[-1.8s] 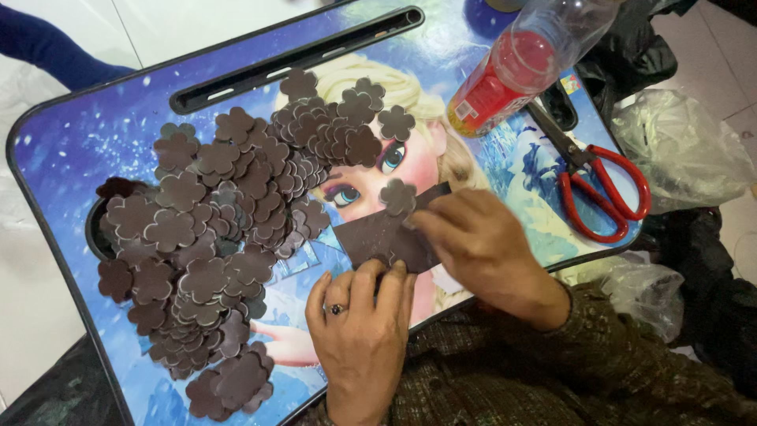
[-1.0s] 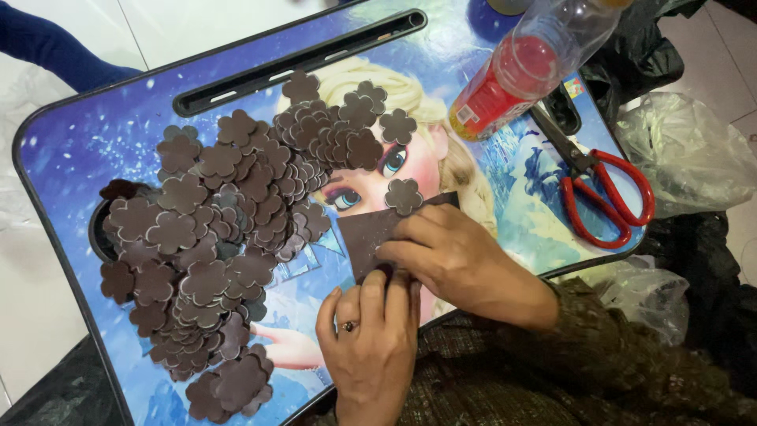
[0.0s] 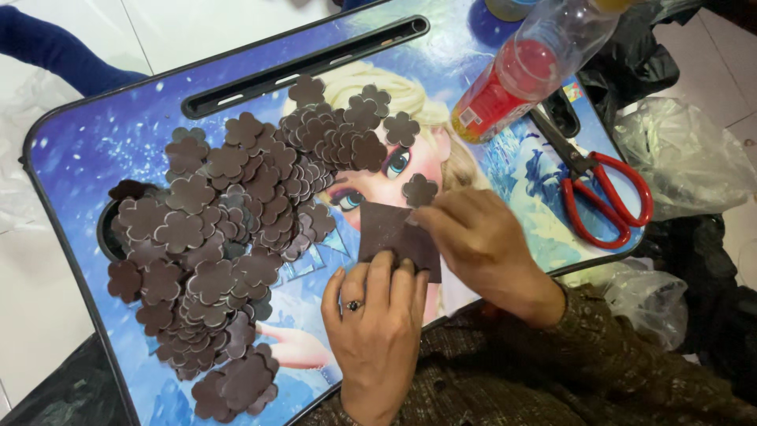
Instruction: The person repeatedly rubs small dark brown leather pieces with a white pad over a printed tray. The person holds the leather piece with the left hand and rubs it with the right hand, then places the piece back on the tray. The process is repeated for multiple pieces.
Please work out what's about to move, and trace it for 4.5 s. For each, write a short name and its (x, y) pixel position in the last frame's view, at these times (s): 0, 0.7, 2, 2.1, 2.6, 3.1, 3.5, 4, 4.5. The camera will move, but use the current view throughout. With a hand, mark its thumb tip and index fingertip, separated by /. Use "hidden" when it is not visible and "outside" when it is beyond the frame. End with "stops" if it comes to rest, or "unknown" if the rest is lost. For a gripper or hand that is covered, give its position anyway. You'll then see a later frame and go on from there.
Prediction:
white cloth pad: (413, 217) (459, 258) (447, 280) (446, 287) (429, 248) (427, 278) (429, 278) (452, 288) (424, 259)
brown leather flower cutout: (405, 244) (419, 254) (413, 249) (409, 251) (418, 252) (424, 251) (424, 253) (420, 256) (413, 258)
left hand: (423, 278)/(404, 262) (401, 261)/(396, 264) (411, 265)/(394, 261) (409, 266)/(399, 254) (411, 267)/(400, 260) (412, 271)/(413, 235) (410, 266)/(409, 236) (405, 272)/(389, 276) (400, 273)/(395, 248)
right hand: (432, 231)/(419, 217) (462, 218)/(456, 204) (436, 231)/(427, 223) (436, 253)/(423, 242) (448, 259)/(434, 245) (445, 297)/(432, 279) (449, 294)/(435, 281) (456, 276)/(452, 255) (437, 271)/(426, 255)

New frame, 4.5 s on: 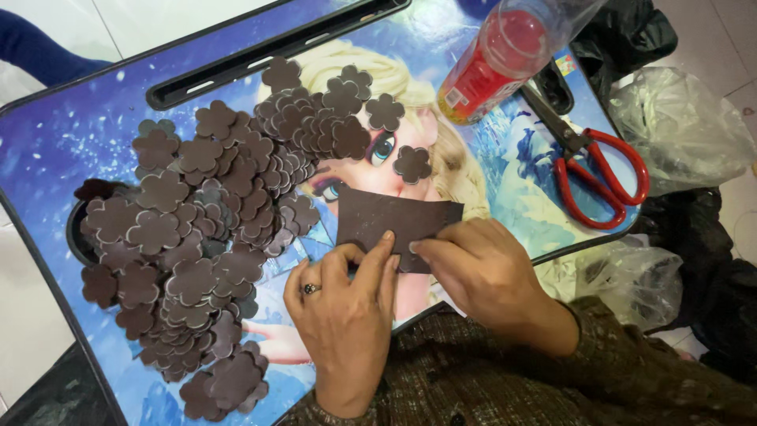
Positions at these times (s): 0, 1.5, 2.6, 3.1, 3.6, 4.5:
white cloth pad: (416, 247) (411, 253) (409, 254) (422, 240) (446, 300) (468, 239)
brown leather flower cutout: (405, 246) (403, 243) (402, 242) (401, 243) (393, 258) (379, 285)
left hand: (392, 262)/(386, 237) (386, 260)/(387, 231) (385, 262)/(386, 232) (402, 261)/(362, 218) (404, 267)/(361, 222) (362, 305)/(356, 291)
right hand: (430, 259)/(418, 243) (425, 264)/(421, 251) (427, 265)/(419, 253) (441, 250)/(428, 237) (402, 254)/(392, 239) (484, 196)/(484, 184)

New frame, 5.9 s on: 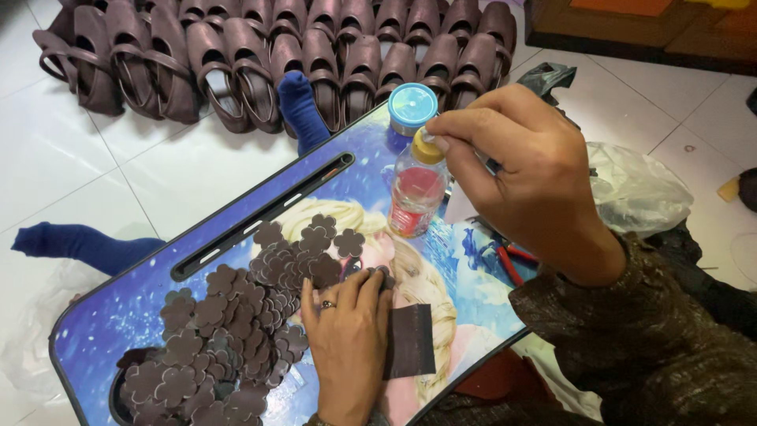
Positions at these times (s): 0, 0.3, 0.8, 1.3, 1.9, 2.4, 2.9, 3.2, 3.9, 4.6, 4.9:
white cloth pad: (455, 189) (461, 162) (531, 189) (600, 127) (494, 218) (380, 326) (373, 332) (418, 342) (392, 327) (418, 347) (399, 335)
brown leather flower cutout: (383, 278) (379, 277) (363, 324) (381, 346) (385, 344) (378, 344) (377, 345) (382, 340) stops
plastic bottle with red label and yellow cap: (419, 185) (419, 188) (487, 184) (483, 176) (411, 195) stops
left hand: (386, 296)/(378, 274) (383, 292)/(377, 280) (360, 341)/(355, 331) (378, 373)/(372, 364) (385, 371)/(371, 361) (395, 365)/(381, 358) (396, 362)/(381, 358) (395, 361)/(380, 352) (396, 361)/(376, 343) stops
right hand: (442, 137)/(441, 127) (427, 161)/(435, 134) (559, 121)/(538, 119) (575, 126)/(574, 117) (491, 216)/(488, 200) (399, 337)/(381, 323) (388, 335)/(377, 326) (394, 310)/(389, 305) (416, 335)/(395, 324) (436, 355)/(423, 345) (414, 341)/(407, 332)

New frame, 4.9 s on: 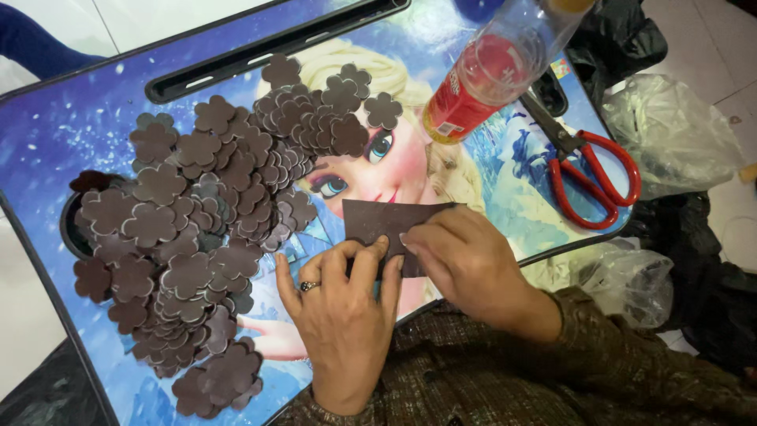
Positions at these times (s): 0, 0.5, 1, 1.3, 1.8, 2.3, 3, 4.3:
white cloth pad: (405, 239) (396, 253) (421, 280) (436, 297) (409, 264) (458, 278) (456, 267) (447, 277)
left hand: (395, 264)/(380, 241) (381, 265)/(381, 242) (377, 266)/(381, 239) (382, 265)/(384, 239) (388, 263)/(382, 243) (387, 259)/(380, 245) (415, 293)/(428, 265) (412, 285)/(393, 252)
right hand: (418, 249)/(415, 237) (408, 254)/(404, 239) (404, 272)/(390, 256) (431, 272)/(424, 262) (425, 275)/(416, 261) (456, 251)/(447, 248) (466, 240)/(458, 232) (422, 236)/(395, 221)

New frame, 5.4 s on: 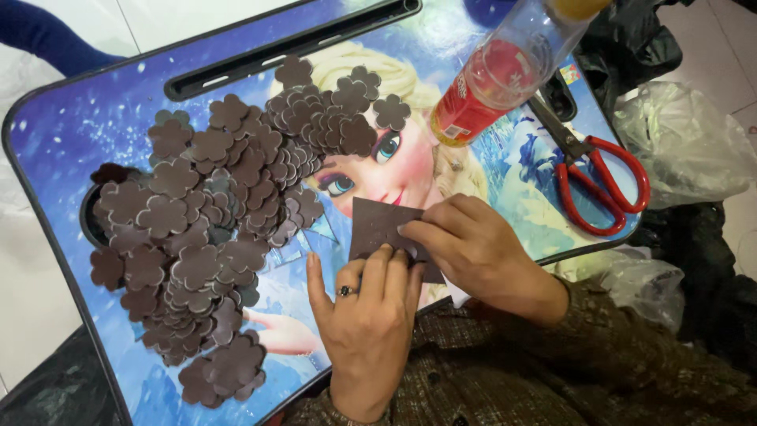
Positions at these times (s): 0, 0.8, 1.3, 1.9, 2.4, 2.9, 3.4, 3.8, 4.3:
white cloth pad: (454, 290) (570, 111) (573, 73) (552, 154) (632, 47) (484, 178) (400, 253) (395, 246) (416, 242)
brown leather flower cutout: (396, 241) (381, 253) (386, 249) (383, 247) (394, 253) (401, 254) (404, 254) (399, 258) (413, 257)
plastic bottle with red label and yellow cap: (500, 71) (500, 71) (498, 79) (518, 130) (517, 77) (503, 67) stops
left hand: (414, 270)/(397, 254) (390, 264)/(383, 255) (395, 265)/(385, 254) (376, 265)/(369, 260) (379, 256)/(370, 239) (404, 288)/(394, 264) (412, 284)/(397, 281) (413, 282)/(399, 278) (416, 281)/(401, 265)
right hand: (428, 262)/(409, 232) (584, 38)/(583, 12) (527, 71)/(565, 11) (597, 92)/(561, 84) (606, 45)/(661, 5) (497, 206)/(489, 183) (422, 282)/(397, 254) (416, 270)/(391, 248) (440, 264)/(417, 234)

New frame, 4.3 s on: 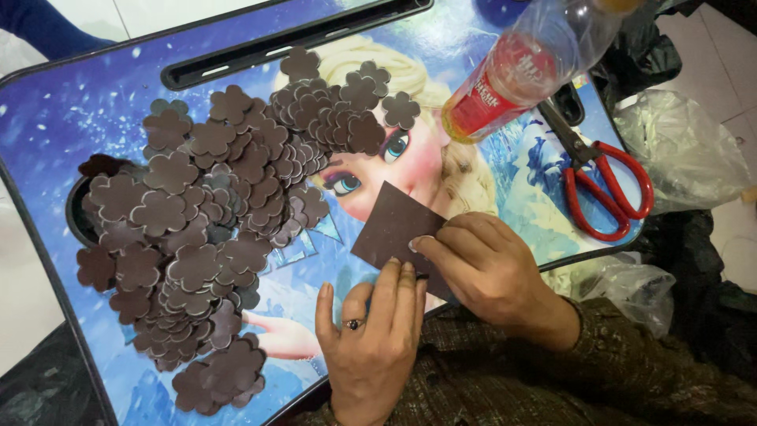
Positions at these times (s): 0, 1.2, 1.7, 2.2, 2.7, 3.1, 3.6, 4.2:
white cloth pad: (418, 244) hidden (459, 272) (423, 247) (405, 258) (413, 269) (416, 274) (414, 260)
left hand: (416, 284)/(401, 267) (406, 280)/(398, 269) (405, 267)/(396, 242) (393, 260)/(391, 240) (392, 259)/(390, 239) (385, 262)/(391, 237) (387, 264)/(393, 238) (392, 264)/(392, 240)
right hand: (442, 267)/(420, 236) (432, 268)/(425, 251) (455, 259)/(449, 235) (437, 261)/(431, 248) (420, 275)/(412, 260) (433, 291)/(412, 269) (439, 290)/(421, 275) (431, 275)/(419, 259)

